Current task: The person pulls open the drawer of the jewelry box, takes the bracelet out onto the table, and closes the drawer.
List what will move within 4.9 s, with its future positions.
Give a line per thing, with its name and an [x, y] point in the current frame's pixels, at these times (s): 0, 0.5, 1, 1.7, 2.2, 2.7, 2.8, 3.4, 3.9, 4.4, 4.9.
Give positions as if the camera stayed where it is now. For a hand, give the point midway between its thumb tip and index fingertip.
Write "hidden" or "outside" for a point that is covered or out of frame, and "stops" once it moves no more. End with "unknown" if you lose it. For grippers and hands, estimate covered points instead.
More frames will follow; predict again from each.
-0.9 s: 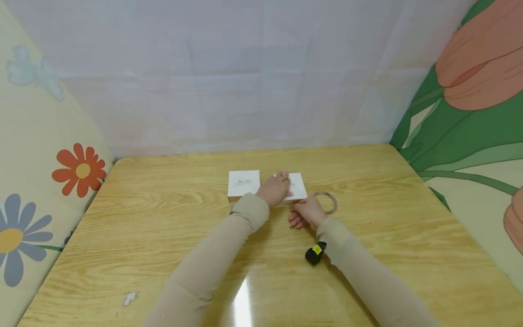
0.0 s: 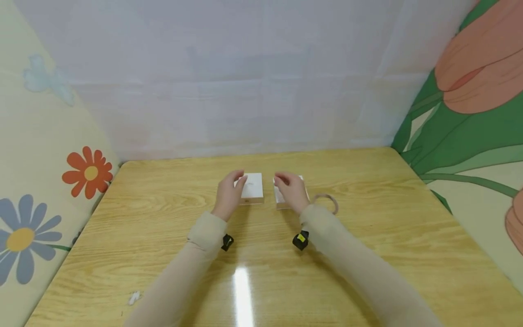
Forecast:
left hand: [247, 174] [237, 185] [237, 195] [247, 204] [252, 203] [254, 204] [253, 204] [253, 209] [254, 210] stops
right hand: [276, 177] [252, 177] [248, 184] stops

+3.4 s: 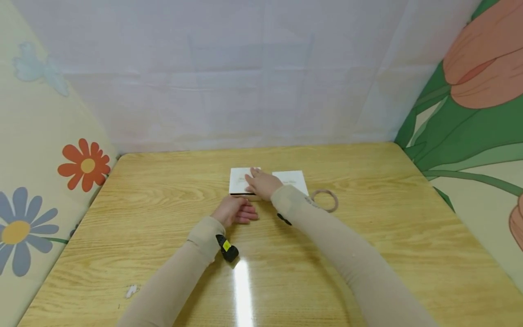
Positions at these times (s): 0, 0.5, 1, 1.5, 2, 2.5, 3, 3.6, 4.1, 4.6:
left hand: [252, 204] [252, 206] [251, 207] [250, 209] [250, 211] [250, 212] [250, 214] [249, 218] stops

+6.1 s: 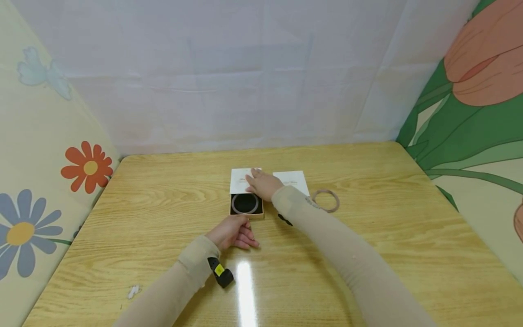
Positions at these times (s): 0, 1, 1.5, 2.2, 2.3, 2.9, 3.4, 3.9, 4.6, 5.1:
left hand: [251, 227] [252, 231] [251, 220] [255, 215] [256, 213] [257, 213] [256, 214] [251, 217] [244, 215] [236, 207]

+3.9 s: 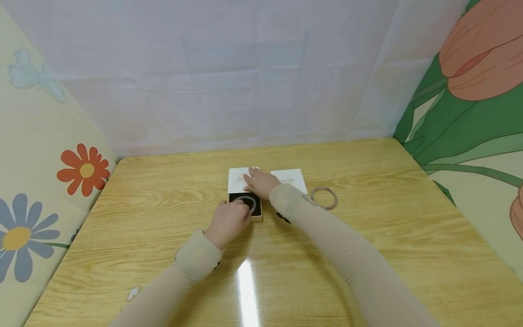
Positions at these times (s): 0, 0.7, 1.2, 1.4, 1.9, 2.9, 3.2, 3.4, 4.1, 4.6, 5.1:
pale purple bangle bracelet: [244, 205] [244, 207] [238, 205] [236, 204] [232, 202] [225, 201] [221, 200] [217, 199] [212, 199] [212, 201] [212, 203]
left hand: [249, 217] [243, 214] [234, 206] [231, 204] [224, 202] [216, 203] [212, 204] [208, 204] stops

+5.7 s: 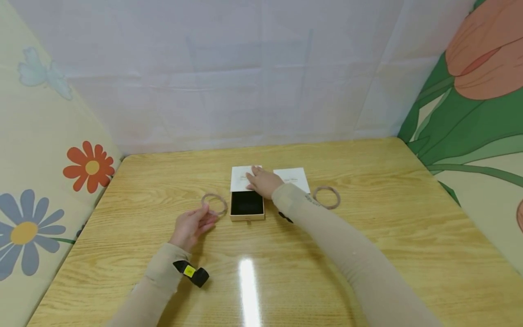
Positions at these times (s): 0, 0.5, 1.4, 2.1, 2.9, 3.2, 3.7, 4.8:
left hand: [211, 208] [210, 215] [209, 221] [213, 219] [234, 224] [239, 225] [247, 225] [254, 223]

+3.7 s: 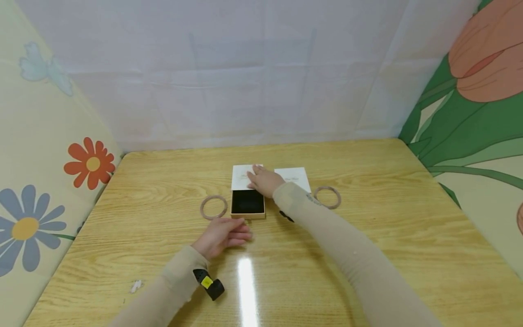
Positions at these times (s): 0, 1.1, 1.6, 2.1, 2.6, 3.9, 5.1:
left hand: [247, 224] [255, 222] [255, 221] [255, 220] [255, 218] [255, 213] [255, 208]

